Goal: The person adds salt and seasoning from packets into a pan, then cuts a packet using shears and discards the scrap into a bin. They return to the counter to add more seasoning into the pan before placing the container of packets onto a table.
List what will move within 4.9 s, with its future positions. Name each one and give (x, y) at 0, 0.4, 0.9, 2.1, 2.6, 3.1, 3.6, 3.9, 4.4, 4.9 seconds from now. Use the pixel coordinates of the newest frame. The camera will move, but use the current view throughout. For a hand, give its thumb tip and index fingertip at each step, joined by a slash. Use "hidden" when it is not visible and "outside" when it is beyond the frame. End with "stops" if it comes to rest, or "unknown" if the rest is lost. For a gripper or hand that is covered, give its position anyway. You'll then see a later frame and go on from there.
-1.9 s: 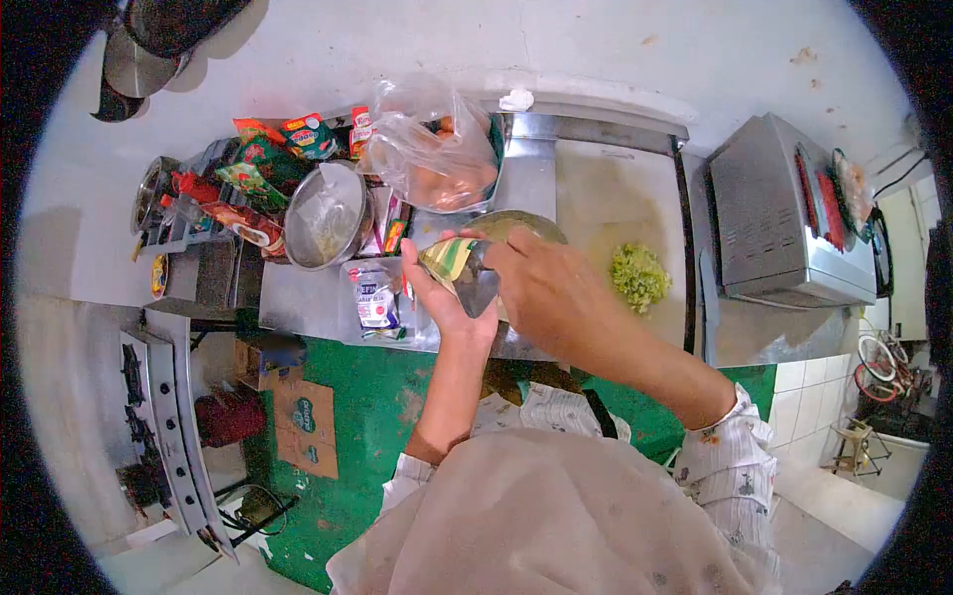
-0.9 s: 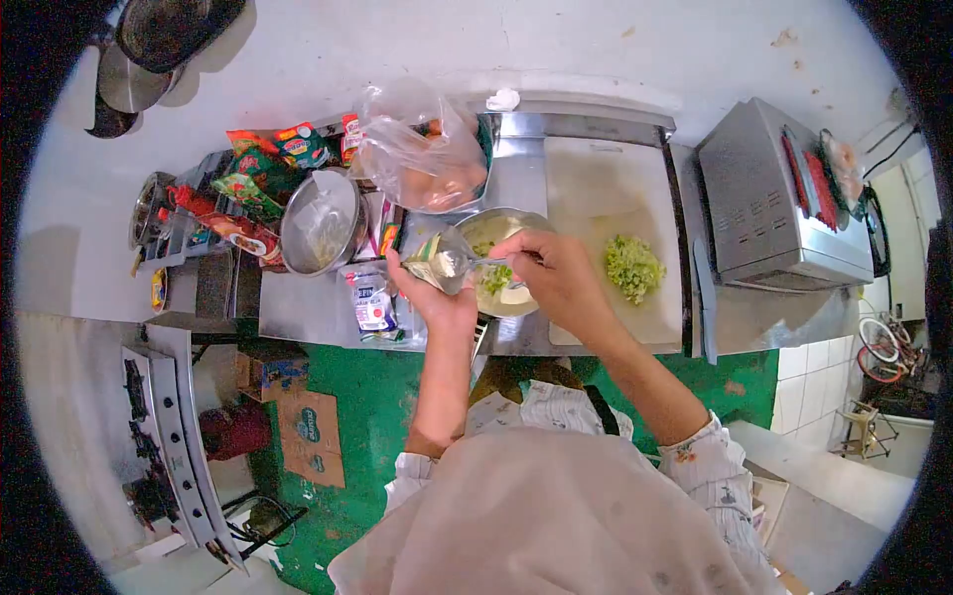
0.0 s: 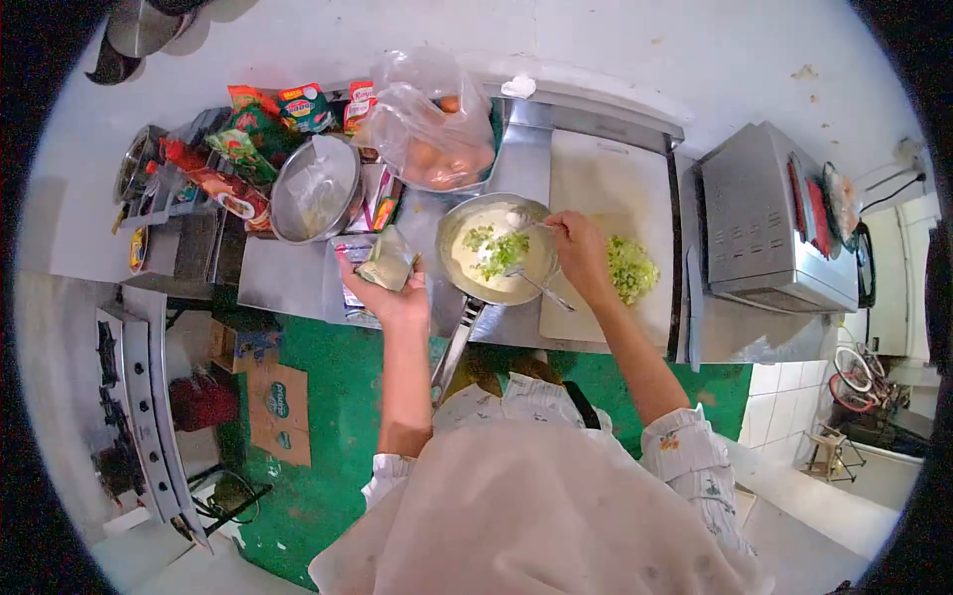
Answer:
green and yellow seasoning packet: (389, 260) (384, 266) (396, 268) (408, 264) (444, 263) (410, 320) (378, 303) (382, 306) (386, 291) (391, 286)
small metal spoon: (533, 223) (505, 234) (525, 232) (572, 267) hidden hidden hidden hidden hidden hidden
red Royco seasoning sachet: hidden hidden hidden hidden (393, 265) (393, 265) (392, 266) (391, 257) (397, 234) (459, 236)
left hand: (339, 255)/(368, 235) (339, 262)/(371, 238) (356, 260)/(390, 243) (370, 258)/(404, 233) (383, 262)/(439, 242) (385, 311)/(386, 303) (360, 276)/(367, 283) (376, 274)/(379, 284) (377, 249)/(381, 238) (451, 246)/(459, 237)
right hand: (558, 222)/(551, 217) (535, 240)/(525, 232) (556, 249)/(553, 234) (592, 262)/(604, 243) (471, 269)/(466, 250) (426, 320)/(432, 311) (392, 259)/(396, 250) (394, 237)/(394, 235) (409, 201)/(404, 201) (520, 196)/(513, 196)

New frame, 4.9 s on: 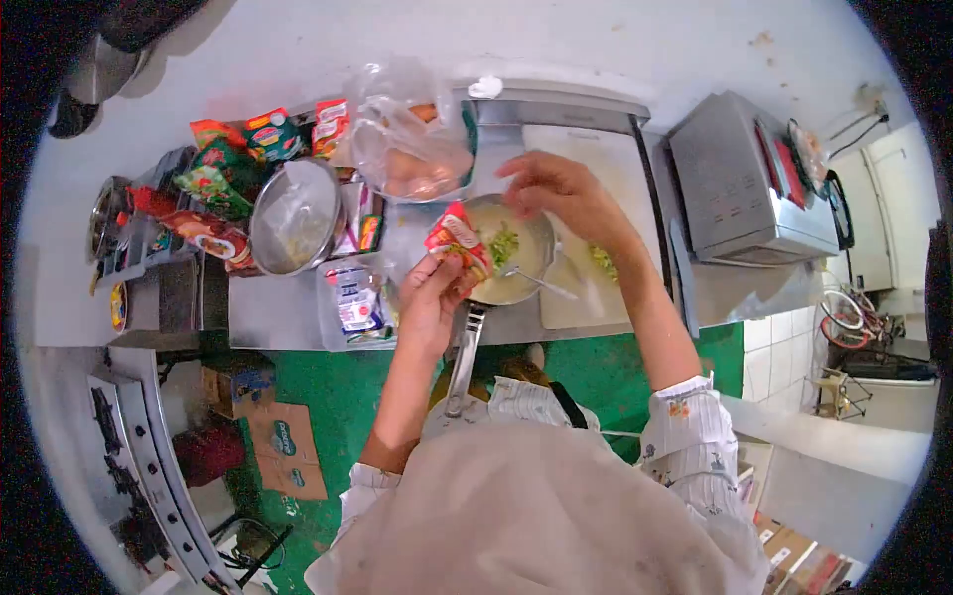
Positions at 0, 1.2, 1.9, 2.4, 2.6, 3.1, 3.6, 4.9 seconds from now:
small metal spoon: hidden (532, 238) (520, 240) (513, 241) (513, 241) (512, 242) (509, 243) (501, 242)
red Royco seasoning sachet: (459, 242) (467, 211) (485, 219) (482, 222) (481, 215) (479, 217) (480, 233) (469, 224)
left hand: (453, 254)/(459, 243) (478, 217)/(463, 214) (485, 222)/(479, 220) (484, 222)/(475, 215) (484, 220)/(471, 210) (482, 225)/(469, 218) (485, 229)/(470, 219) (470, 228)/(456, 222)
right hand: (519, 194)/(511, 195) (568, 240)/(560, 235) (554, 238)/(546, 235) (549, 239)/(542, 237) (549, 239)/(541, 239) (546, 239)/(540, 239) (546, 239)/(539, 236) (537, 236)/(530, 238)

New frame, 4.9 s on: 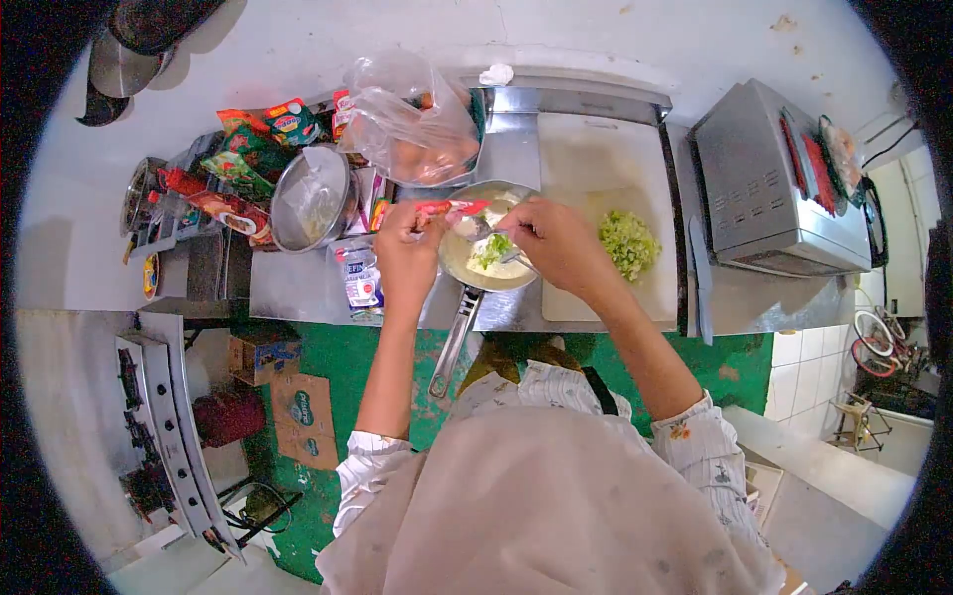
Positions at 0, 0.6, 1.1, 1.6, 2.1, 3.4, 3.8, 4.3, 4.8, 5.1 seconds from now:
small metal spoon: (479, 228) (477, 226) (474, 225) (473, 225) (471, 225) (522, 215) (578, 221) stops
red Royco seasoning sachet: (450, 208) (441, 209) (443, 209) (438, 209) (440, 207) (380, 222) (407, 235) (456, 241) (394, 236) (376, 243)
left hand: (450, 213)/(436, 207) (447, 215)/(432, 209) (441, 214)/(432, 207) (440, 213)/(431, 206) (439, 214)/(431, 206) (391, 222)/(388, 220) (404, 242)/(410, 237) (458, 255)/(460, 247) (372, 286)/(356, 283) (383, 297)/(366, 282)
right hand: (512, 222)/(508, 224) (507, 222)/(504, 223) (508, 223)/(503, 220) (506, 222)/(501, 221) (501, 222)/(499, 223) (547, 220)/(540, 210) (584, 230)/(587, 224) (475, 233)/(476, 219) (406, 226)/(407, 213) (385, 241)/(379, 217)

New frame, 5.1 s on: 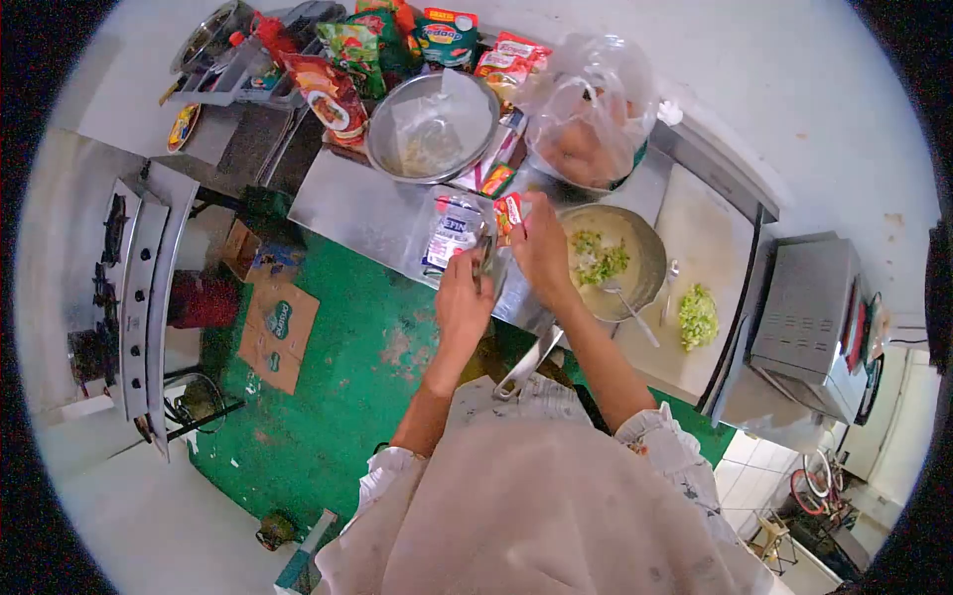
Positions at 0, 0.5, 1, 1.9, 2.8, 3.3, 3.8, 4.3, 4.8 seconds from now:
small metal spoon: (672, 280) (672, 280) (672, 280) (672, 280) (698, 278) (689, 292) (675, 286) stops
white and blue Refina salt packet: (453, 234) (453, 234) (453, 234) (460, 232) (565, 239) (590, 221) (600, 222) (603, 220) (606, 218)
left hand: (487, 274)/(475, 251) (480, 283)/(477, 258) (498, 290)/(487, 264) (431, 243)/(496, 225) (558, 263)/(571, 232) (605, 245)/(582, 212) (616, 245)/(592, 208) (628, 249)/(592, 194) (635, 250)/(600, 191)
right hand: (520, 220)/(528, 194) (504, 234)/(516, 214) (479, 212)/(489, 210) (511, 242)/(523, 240) (706, 297)/(707, 297) (724, 307)/(716, 300) (714, 303)/(707, 293) (711, 301)/(703, 291) (710, 295)/(702, 287)

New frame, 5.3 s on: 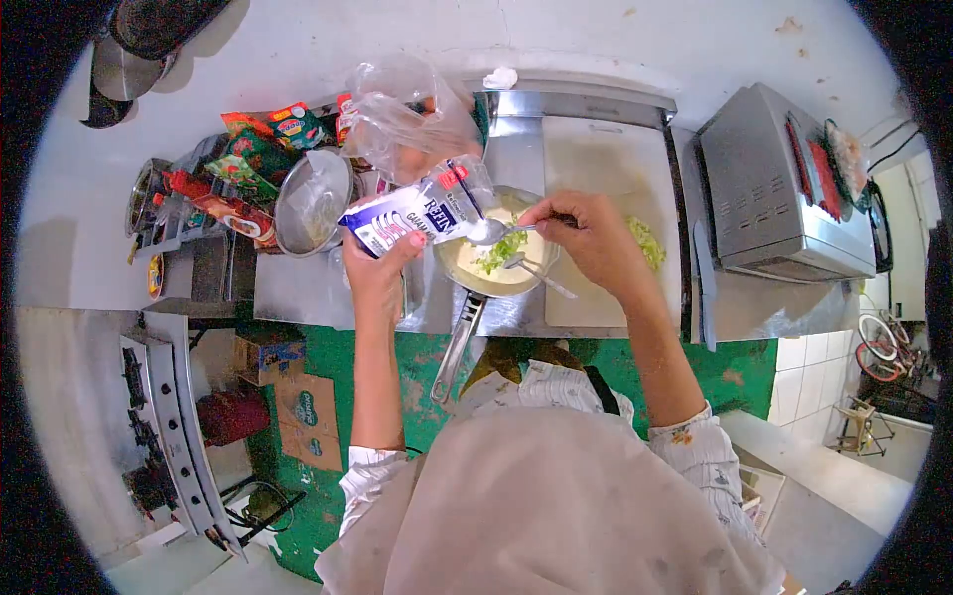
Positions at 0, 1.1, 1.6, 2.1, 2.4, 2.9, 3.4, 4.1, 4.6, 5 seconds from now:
small metal spoon: (499, 231) (490, 212) (481, 212) (478, 209) (469, 210) (468, 212) (471, 212) (478, 215) stops
white and blue Refina salt packet: (415, 211) (420, 226) (430, 230) (438, 232) stops
left hand: (422, 230)/(380, 198) (402, 236)/(411, 225) (406, 241)/(422, 225) (414, 241)/(429, 230) (419, 241)/(431, 232) (423, 240)/(436, 231) (421, 242)/(433, 234) (416, 244)/(427, 237) stops
right hand: (543, 222)/(533, 219) (541, 207)/(530, 202) (539, 206)/(524, 200) (537, 199)/(524, 195) (523, 195)/(512, 190) (519, 192)/(508, 189) (522, 194)/(509, 192) (526, 211)/(514, 207) (526, 202)/(514, 199) (521, 208)/(509, 205)

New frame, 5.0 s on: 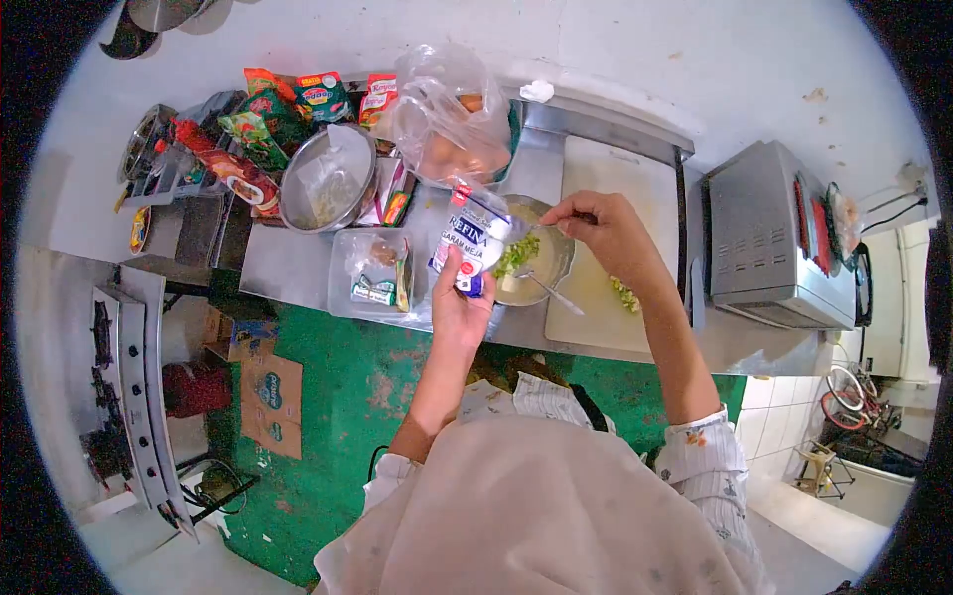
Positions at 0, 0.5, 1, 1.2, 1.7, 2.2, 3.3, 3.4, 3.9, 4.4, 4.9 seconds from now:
small metal spoon: (520, 226) (526, 229) (542, 223) (524, 234) (599, 253) hidden (575, 259) stops
white and blue Refina salt packet: (472, 237) (461, 238) (435, 240) (430, 238) (423, 248) (457, 257) (389, 201) (395, 205) stops
left hand: (449, 245)/(457, 239) (445, 243)/(451, 239) (421, 248)/(428, 242) (413, 245)/(422, 238) (401, 258)/(414, 242) (425, 264)/(456, 239) (309, 296)/(333, 278) (295, 296)/(318, 278) (315, 287)/(319, 281) (336, 284)/(338, 279) (365, 287)/(371, 276)
right hand: (563, 222)/(552, 217) (568, 233)/(556, 225) (579, 230)/(568, 221) (549, 243)/(539, 230) (610, 267)/(611, 257) (585, 245)/(590, 233) (417, 181)/(417, 175) (423, 186)/(426, 178) (434, 183)/(436, 171) (405, 238)/(420, 233) (386, 254)/(389, 245)

